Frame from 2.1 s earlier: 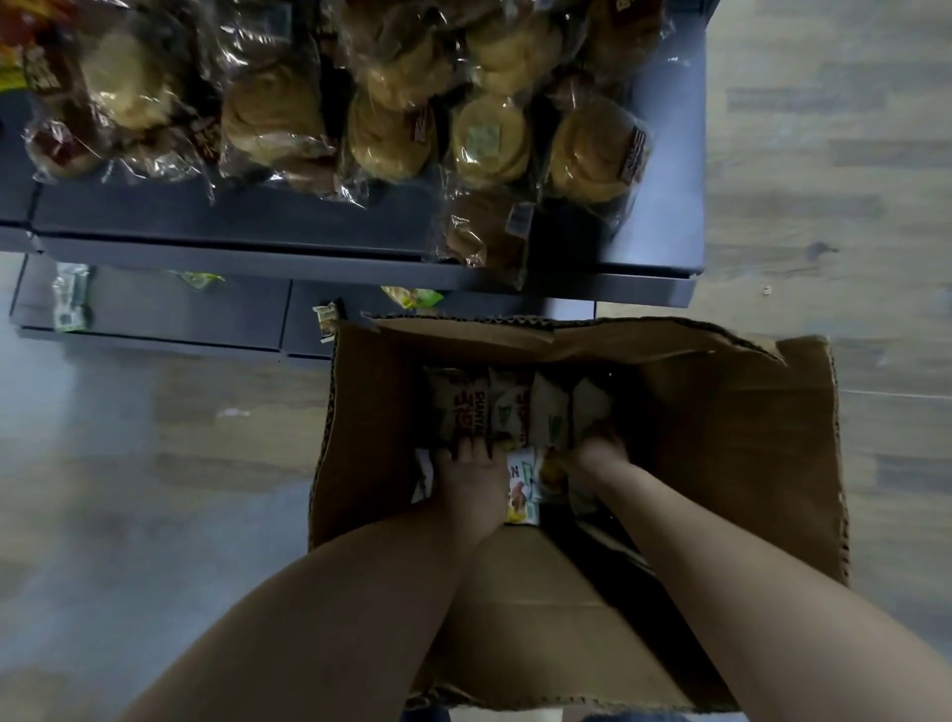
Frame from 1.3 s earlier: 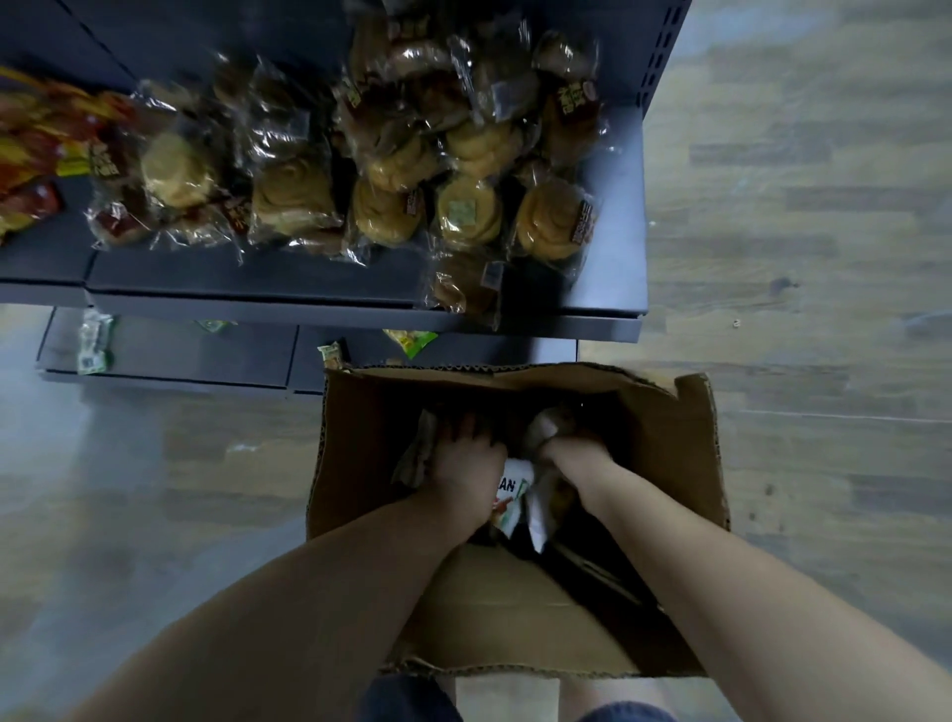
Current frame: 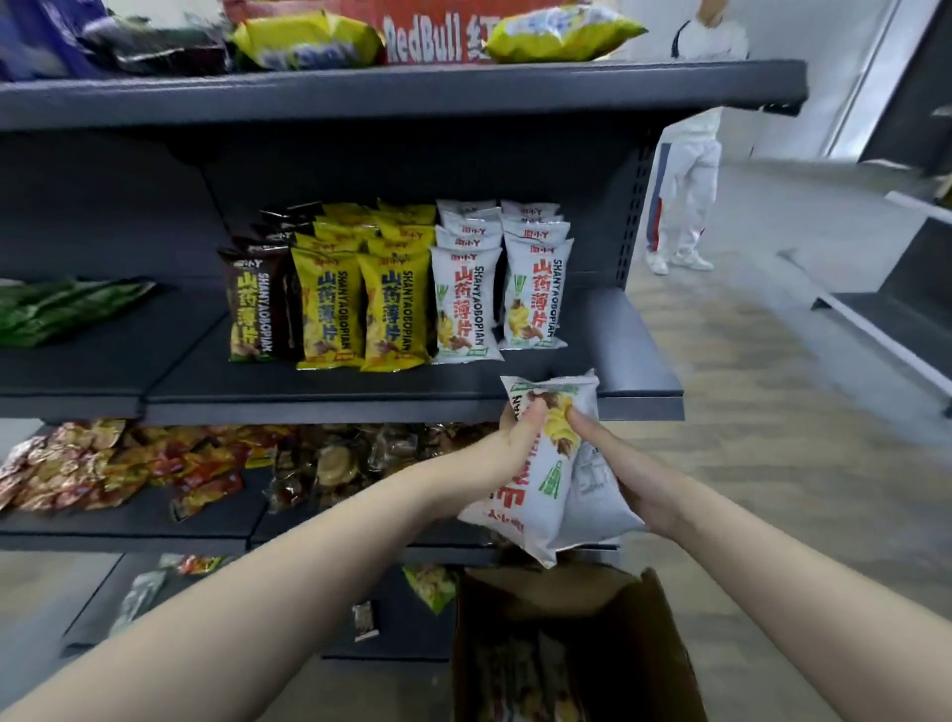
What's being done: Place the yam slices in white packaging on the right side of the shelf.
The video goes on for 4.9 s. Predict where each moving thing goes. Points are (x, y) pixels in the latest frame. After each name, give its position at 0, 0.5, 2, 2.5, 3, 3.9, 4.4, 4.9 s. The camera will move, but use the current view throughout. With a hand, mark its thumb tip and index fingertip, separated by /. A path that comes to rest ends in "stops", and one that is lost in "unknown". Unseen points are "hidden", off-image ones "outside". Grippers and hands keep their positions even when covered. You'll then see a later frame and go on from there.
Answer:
white yam chip bag: (533, 466) (548, 444) (533, 300) stops
white yam chip bag: (598, 476) (618, 444) (581, 290) (586, 293) (578, 307) (595, 307) (615, 276) (622, 244)
left hand: (543, 398)/(549, 412) (521, 413)/(564, 362) (567, 330)/(510, 271) (579, 341)/(516, 284) (497, 298)/(465, 258) (569, 349)/(538, 278) (610, 230)/(615, 234) (612, 236)/(608, 213)
right hand: (561, 415)/(528, 440) (549, 369)/(527, 395) (542, 276)/(577, 256) (552, 273)/(588, 255) (534, 306)/(583, 262) (561, 295)/(602, 259) (592, 296)/(633, 238) (600, 291)/(611, 287)

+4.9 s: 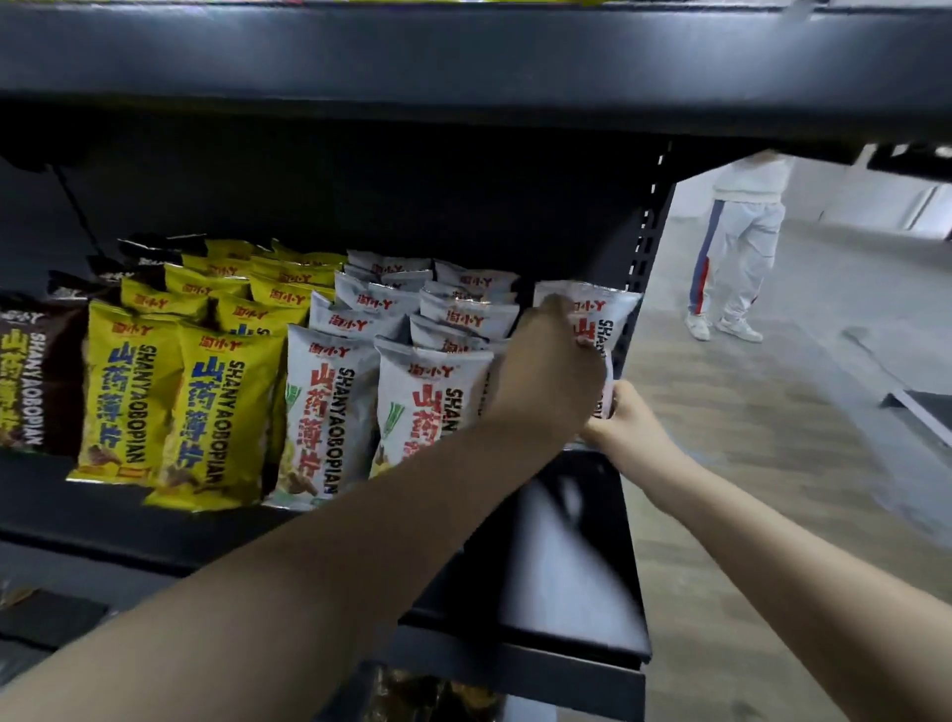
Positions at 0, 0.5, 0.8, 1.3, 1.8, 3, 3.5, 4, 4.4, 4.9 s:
white yam chip bag: (585, 357) (572, 350) (553, 340) (555, 338) (567, 285) stops
left hand: (566, 346)/(570, 305) (572, 385)/(558, 343) (562, 380)/(552, 355) (557, 406)/(556, 402) (484, 588)/(533, 608) unknown
right hand: (553, 415)/(572, 412) (577, 385)/(577, 390) (574, 370)/(573, 381) (565, 384)/(568, 388) (582, 505)/(555, 493) unknown

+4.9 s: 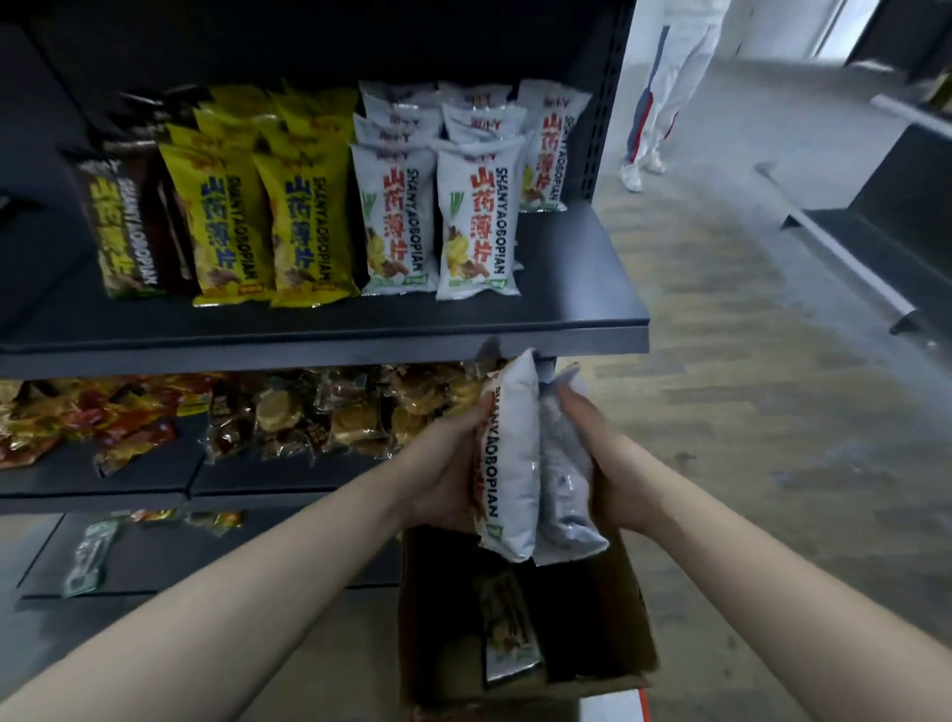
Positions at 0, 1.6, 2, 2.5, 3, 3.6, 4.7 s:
white yam chip bag: (507, 457) (594, 156) (563, 160) (557, 152) (564, 150) (573, 103) (573, 103)
white yam chip bag: (565, 469) (652, 164) (616, 168) (615, 171) (607, 178) (601, 179) (566, 169)
left hand: (503, 396)/(545, 426) (607, 218)/(547, 166) (569, 208)/(522, 175) (567, 188)/(511, 171) (558, 218)/(528, 183) (587, 251)/(584, 205) (567, 232)/(512, 186)
right hand: (546, 377)/(504, 419) (609, 146)/(638, 118) (578, 145)/(607, 129) (590, 147)/(618, 123) (567, 163)/(609, 120) (587, 172)/(565, 178) (550, 198)/(567, 190)

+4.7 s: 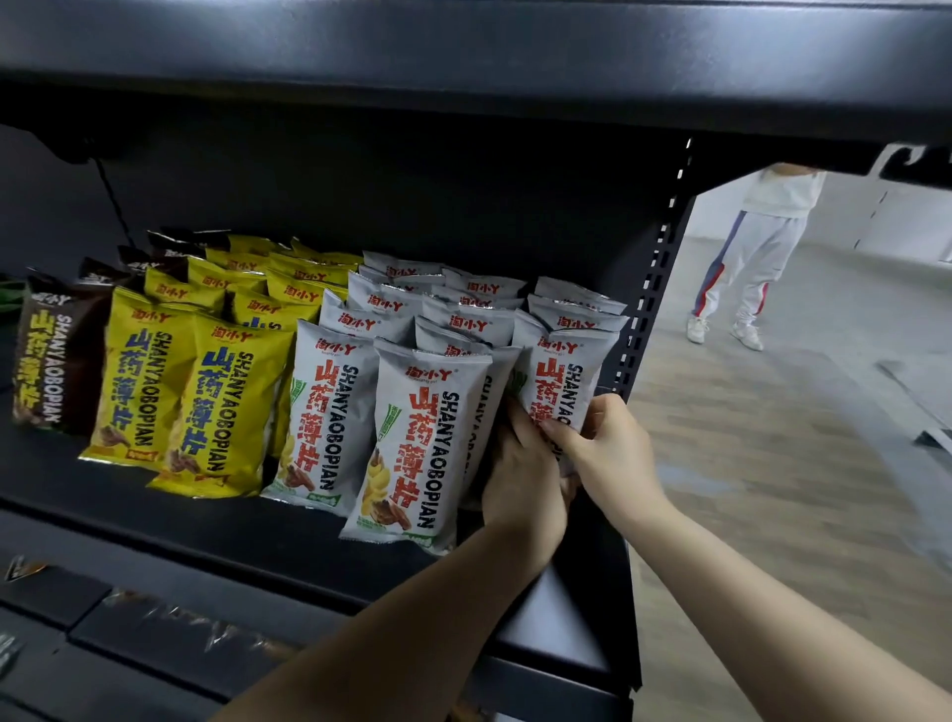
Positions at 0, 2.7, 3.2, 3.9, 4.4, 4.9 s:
white yam chip bag: (562, 395) hidden hidden hidden (583, 351) (583, 351)

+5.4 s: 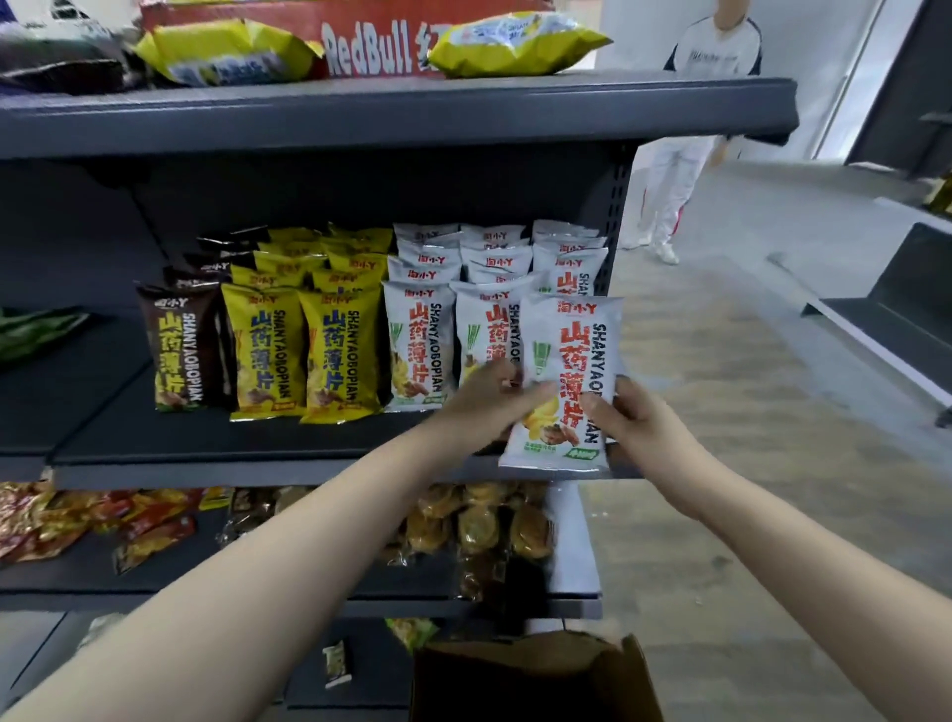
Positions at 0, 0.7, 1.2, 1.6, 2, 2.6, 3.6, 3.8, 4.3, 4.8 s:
white yam chip bag: (565, 383) (583, 336) (569, 319) stops
left hand: (564, 376)/(541, 394) (580, 368)/(550, 333) (590, 356)/(539, 311) (575, 376)/(541, 319) (497, 387)/(456, 348) (499, 376)/(477, 313) (418, 394)/(396, 332) (437, 396)/(400, 313) (414, 391)/(396, 322) (354, 413)/(329, 331)
right hand: (579, 392)/(570, 391) (608, 325)/(594, 336) (560, 322)/(591, 308) (557, 321)/(591, 303) (573, 312)/(604, 285) (501, 372)/(524, 319) (482, 362)/(538, 302) (474, 409)/(475, 321) (480, 402)/(477, 331) (402, 401)/(384, 351)

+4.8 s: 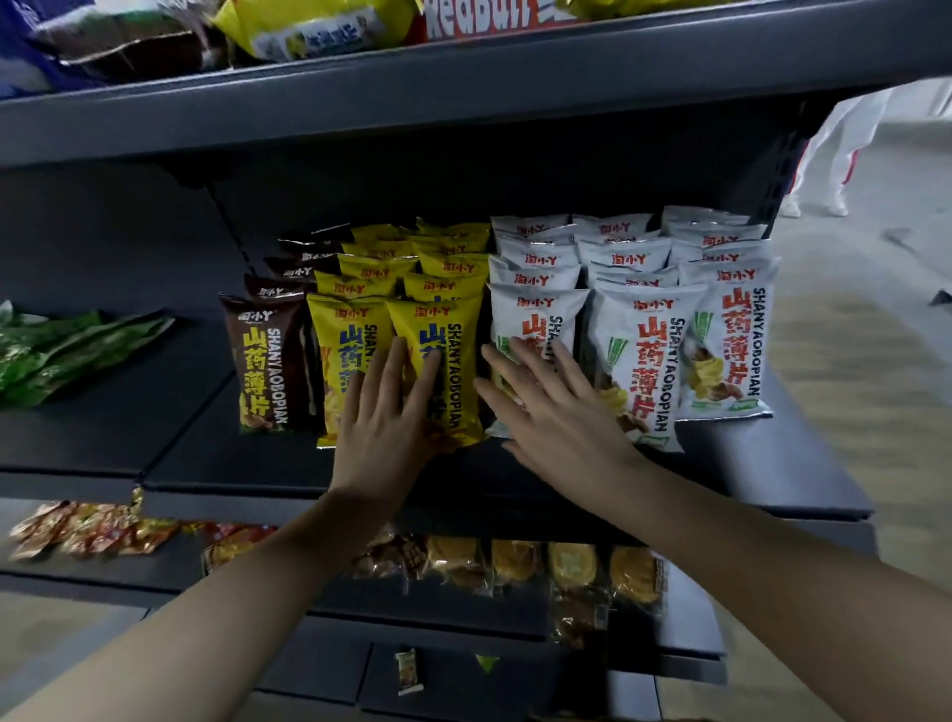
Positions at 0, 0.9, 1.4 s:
left hand: (454, 444)/(429, 350) (373, 434)/(369, 355) (413, 431)/(418, 368)
right hand: (512, 434)/(491, 374) (450, 448)/(426, 372) (468, 440)/(450, 363)

